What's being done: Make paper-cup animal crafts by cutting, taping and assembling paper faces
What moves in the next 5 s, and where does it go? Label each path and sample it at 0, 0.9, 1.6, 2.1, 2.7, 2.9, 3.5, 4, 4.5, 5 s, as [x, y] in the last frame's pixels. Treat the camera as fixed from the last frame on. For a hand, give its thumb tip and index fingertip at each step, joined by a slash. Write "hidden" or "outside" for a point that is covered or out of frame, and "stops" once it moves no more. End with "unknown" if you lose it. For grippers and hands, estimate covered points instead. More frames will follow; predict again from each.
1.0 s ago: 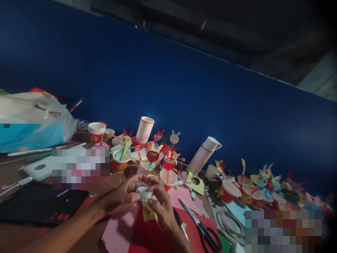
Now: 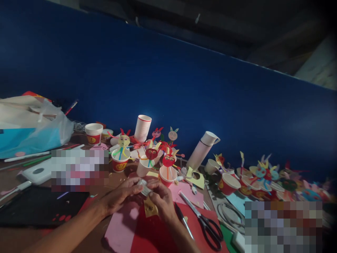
roll of clear tape: [144, 188] [143, 192] [144, 189] [144, 193] [144, 193] [141, 195] [144, 191] [142, 195] [140, 199] [143, 198]
left hand: [144, 189]/[149, 184] [141, 186]/[146, 191] [141, 188]/[146, 187] [139, 190]/[148, 187] [135, 196]/[149, 183] [135, 200]/[147, 187] [142, 193]/[148, 188] [136, 196]/[150, 183] [137, 204]/[150, 188] [135, 203]/[151, 188]
right hand: [150, 194]/[149, 191] [143, 198]/[140, 190] [143, 197]/[141, 187] [142, 197]/[140, 191] [145, 198]/[142, 189] [142, 199]/[136, 193] [145, 194]/[140, 187] [142, 201]/[139, 191] [138, 199]/[137, 196] [141, 202]/[139, 196]

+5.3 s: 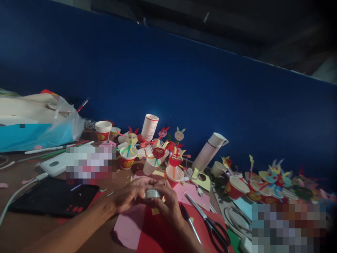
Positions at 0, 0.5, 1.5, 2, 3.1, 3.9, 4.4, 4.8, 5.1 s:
roll of clear tape: [153, 194] [155, 190] [154, 191] [151, 195] [157, 190] [156, 192] [157, 189] [152, 190] [143, 193]
left hand: [146, 199]/[159, 187] [150, 195]/[160, 184] [150, 187]/[159, 184] [146, 194]/[158, 185] [150, 178]/[155, 178] [152, 184]/[153, 188] [152, 182]/[154, 184] [149, 175]/[149, 180] [147, 174]/[146, 179]
right hand: [152, 198]/[150, 192] [154, 195]/[151, 190] [154, 195]/[151, 192] [151, 196]/[149, 194] [160, 187]/[155, 187] [160, 186]/[156, 191] [159, 181]/[155, 181] [161, 178]/[151, 182] [139, 200]/[150, 180]

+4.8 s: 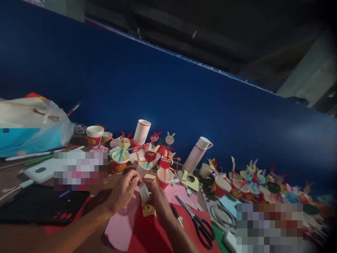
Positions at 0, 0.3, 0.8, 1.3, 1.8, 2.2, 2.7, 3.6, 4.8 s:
roll of clear tape: [144, 192] [135, 195] [137, 189] [146, 192] [146, 191] [145, 188] hidden hidden [149, 190]
left hand: [141, 177]/[141, 182] [139, 177]/[138, 181] [140, 176]/[138, 177] [141, 181]/[141, 185] [140, 181]/[140, 186] [143, 179]/[140, 184] [142, 181]/[143, 185] [145, 184]/[143, 187] [140, 180]/[140, 186]
right hand: [153, 180]/[143, 184] [130, 202]/[142, 182] [136, 199]/[137, 189] [141, 192]/[145, 187] [141, 190]/[144, 183] [143, 191]/[145, 189] [149, 190]/[143, 190] [145, 190]/[146, 187] [153, 192]/[150, 191]

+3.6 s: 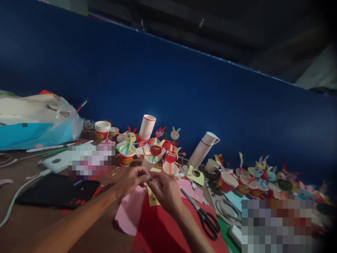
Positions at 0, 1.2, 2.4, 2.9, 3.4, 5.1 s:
roll of clear tape: hidden [154, 182] [147, 182] [147, 181] hidden [140, 179]
black-handled scissors: [201, 212] [201, 212] [201, 212] [194, 202] [200, 208] [159, 207]
right hand: [151, 182]/[152, 179] [159, 184]/[156, 182] [148, 186]/[146, 178] [187, 204]/[186, 211] [200, 199]/[196, 201] [171, 221]/[158, 215]

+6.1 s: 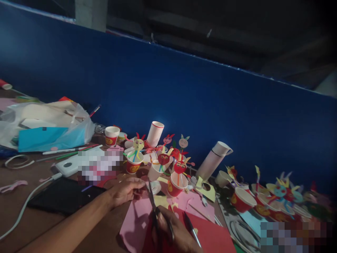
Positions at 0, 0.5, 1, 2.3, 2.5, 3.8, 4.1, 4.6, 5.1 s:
roll of clear tape: [155, 187] [155, 184] [155, 209] [155, 209] [155, 209] [153, 202] [143, 212] stops
black-handled scissors: [156, 212] [156, 208] [163, 206] [202, 214] [201, 213] [204, 218] stops
snippet of clear tape: hidden hidden [144, 188] [144, 188] [145, 187] [145, 186] [144, 187] [155, 193] [171, 183]
left hand: [147, 184]/[144, 187] [147, 184]/[144, 187] [145, 181]/[144, 185] [147, 184]/[144, 187] [146, 184]/[145, 186] [145, 178]/[144, 179] [146, 179]/[145, 181] [156, 194]/[155, 195] [154, 191]/[156, 189]
right hand: [160, 215]/[153, 225] [158, 213]/[151, 220] [158, 212]/[156, 208] [209, 220]/[201, 215] [210, 218]/[203, 216] [157, 209]/[153, 207] [156, 203]/[151, 202] [158, 195]/[156, 197] [176, 184]/[174, 187]

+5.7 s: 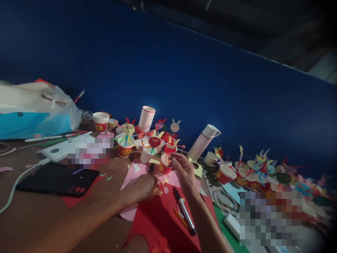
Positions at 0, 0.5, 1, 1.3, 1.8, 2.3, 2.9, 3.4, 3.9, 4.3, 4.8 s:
paper cup with red animal face: [167, 163] [167, 163] [167, 163] [167, 163] [167, 163] [167, 163] [167, 163] [164, 163] [164, 163] [152, 173] [150, 174]
small yellow cutout with pen marks: [155, 186] [156, 182] [141, 165] [137, 163] [140, 165] [140, 165] [139, 166] [139, 166] [139, 168] [138, 166] [141, 167]
snippet of clear tape: [170, 159] [164, 164] hidden hidden hidden hidden hidden hidden hidden hidden hidden
left hand: [158, 191]/[157, 193] [155, 187]/[156, 188] [141, 162]/[139, 163] [138, 161]/[137, 163] [141, 164]/[139, 167] [141, 165]/[141, 167] [141, 164]/[139, 167] [139, 162]/[139, 167] [140, 164]/[138, 167] [139, 163]/[138, 166] [141, 166]/[140, 168]
right hand: [172, 159]/[170, 155] [167, 164]/[167, 157] [152, 172]/[161, 154] [143, 163]/[154, 147] [144, 166]/[154, 150] [144, 167]/[153, 151] [148, 164]/[157, 149] [166, 166]/[170, 154] [170, 167]/[171, 155] [159, 175]/[160, 161] [156, 178]/[156, 164]

